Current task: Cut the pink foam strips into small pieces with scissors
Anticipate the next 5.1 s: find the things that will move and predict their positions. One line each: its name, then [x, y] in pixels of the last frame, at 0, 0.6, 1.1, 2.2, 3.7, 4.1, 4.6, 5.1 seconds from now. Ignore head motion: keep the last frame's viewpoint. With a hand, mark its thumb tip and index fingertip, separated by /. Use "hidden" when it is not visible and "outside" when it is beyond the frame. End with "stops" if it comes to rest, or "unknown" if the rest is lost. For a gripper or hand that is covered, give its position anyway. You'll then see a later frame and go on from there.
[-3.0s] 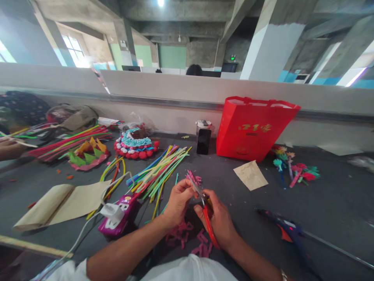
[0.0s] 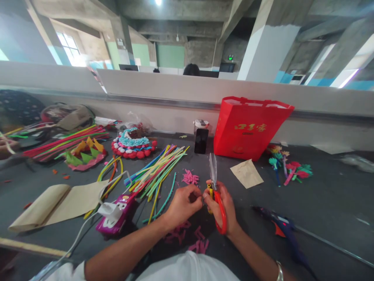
scissors with red and yellow handles: [215, 192] [216, 191] [201, 200] stops
short pink strip: [203, 197] [201, 196] [190, 183] [191, 184] [194, 185] stops
left hand: [201, 198]/[202, 199] [202, 197]/[201, 196] [190, 180]/[190, 181] [193, 185]/[193, 185] [194, 187]/[195, 189] stops
right hand: [205, 192]/[208, 183] [206, 193]/[209, 183] [199, 199]/[201, 188] [200, 200]/[200, 190] [201, 202]/[199, 190] [200, 201]/[198, 190] stops

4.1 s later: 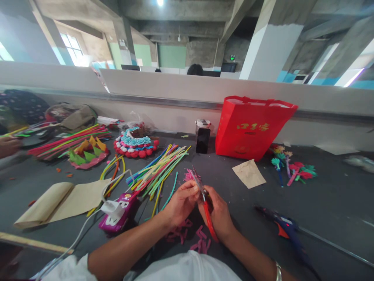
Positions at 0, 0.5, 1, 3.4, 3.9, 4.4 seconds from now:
scissors with red and yellow handles: [205, 201] [205, 201] [206, 201] [238, 215] stops
left hand: [198, 188]/[197, 189] [197, 186]/[196, 190] [197, 186]/[197, 188] [168, 111]/[166, 105] [174, 135]/[171, 131] [178, 116]/[180, 117]

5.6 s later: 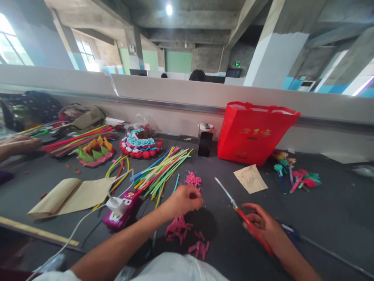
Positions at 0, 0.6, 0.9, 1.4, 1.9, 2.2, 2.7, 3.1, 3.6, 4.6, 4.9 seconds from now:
scissors with red and yellow handles: [238, 210] [217, 195] [219, 194] [214, 202] [224, 199] [210, 202] [208, 206] [208, 206] [210, 205] [207, 207] [208, 207]
short pink strip: hidden [204, 193] [208, 195] [207, 199] [198, 184] [197, 181] [198, 186] stops
left hand: [202, 203]/[201, 206] [204, 187]/[203, 191] [205, 192]/[205, 195] [207, 201]/[210, 206] [198, 185]/[197, 187] stops
right hand: [240, 222]/[240, 209] [204, 196]/[209, 186] [207, 196]/[210, 187] [210, 203]/[208, 190] [211, 199]/[214, 184] [202, 207]/[208, 190] [201, 208]/[204, 191] [201, 207]/[202, 193] [202, 205]/[206, 191] [200, 208]/[201, 195] [201, 207]/[202, 196]

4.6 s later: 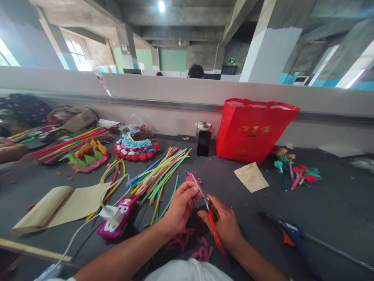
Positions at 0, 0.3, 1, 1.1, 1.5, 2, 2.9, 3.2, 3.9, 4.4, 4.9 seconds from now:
scissors with red and yellow handles: [209, 210] [210, 211] [209, 210] [209, 210] [209, 209] [209, 210] [227, 199] stops
short pink strip: [198, 187] [198, 188] [199, 189] [198, 189] [198, 191] [200, 192] [207, 196] [209, 203] [211, 202] [211, 202] [207, 196]
left hand: [198, 188]/[197, 190] [198, 188]/[197, 190] [199, 190]/[198, 192] [200, 190]/[198, 192] [200, 191]/[199, 193] [202, 193]/[200, 194] [208, 199]/[206, 204] [209, 208]/[210, 210] [210, 203]/[210, 205] [205, 202]/[207, 201] [207, 199]/[206, 199]
right hand: [202, 211]/[202, 198] [202, 211]/[203, 199] [202, 210]/[203, 196] [203, 211]/[203, 197] [202, 210]/[204, 193] [203, 210]/[204, 194] [213, 200]/[215, 186] [215, 201]/[214, 186] unknown

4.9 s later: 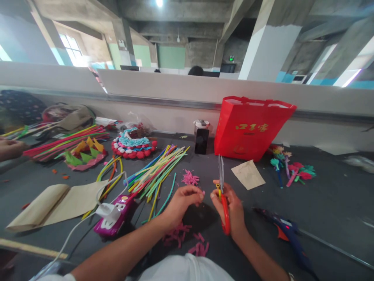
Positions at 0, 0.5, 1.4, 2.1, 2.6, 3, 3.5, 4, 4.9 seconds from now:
scissors with red and yellow handles: [223, 195] [207, 205] [207, 207] [207, 207] [207, 207] [206, 208] [207, 208] [215, 200] [226, 202]
short pink strip: [203, 194] [193, 187] [193, 186] [194, 188] [193, 188] [193, 188] [195, 189] [193, 182] hidden
left hand: [203, 196]/[203, 197] [196, 187]/[194, 187] [197, 188]/[196, 189] [197, 189]/[197, 190] [196, 188]/[194, 189] [196, 188]/[195, 189] [197, 189]/[196, 189] [195, 185]/[193, 187] [191, 181]/[191, 181]
right hand: [212, 194]/[214, 184] [203, 204]/[203, 191] [201, 205]/[201, 195] [201, 204]/[200, 195] [199, 206]/[199, 194] [199, 206]/[199, 197] [199, 206]/[199, 198] [211, 203]/[213, 195] [207, 207]/[195, 192]

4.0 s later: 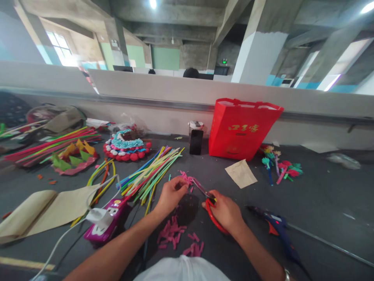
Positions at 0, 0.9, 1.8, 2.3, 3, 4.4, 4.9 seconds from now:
scissors with red and yellow handles: [209, 200] [220, 201] stops
teal pipe cleaner: [169, 179] [169, 179] [169, 179] [169, 179] [169, 179] [155, 197] [146, 182]
left hand: [190, 186]/[188, 188] [185, 182]/[186, 182] [198, 197]/[199, 196] [199, 198]/[202, 197] [197, 192]/[192, 199] [147, 207]/[147, 210] [148, 191]/[146, 194]
right hand: [206, 203]/[208, 195] [202, 207]/[189, 193] [196, 216]/[192, 213] [195, 219]/[187, 213] [191, 222]/[183, 218] [198, 206]/[192, 206] [197, 207]/[192, 207]

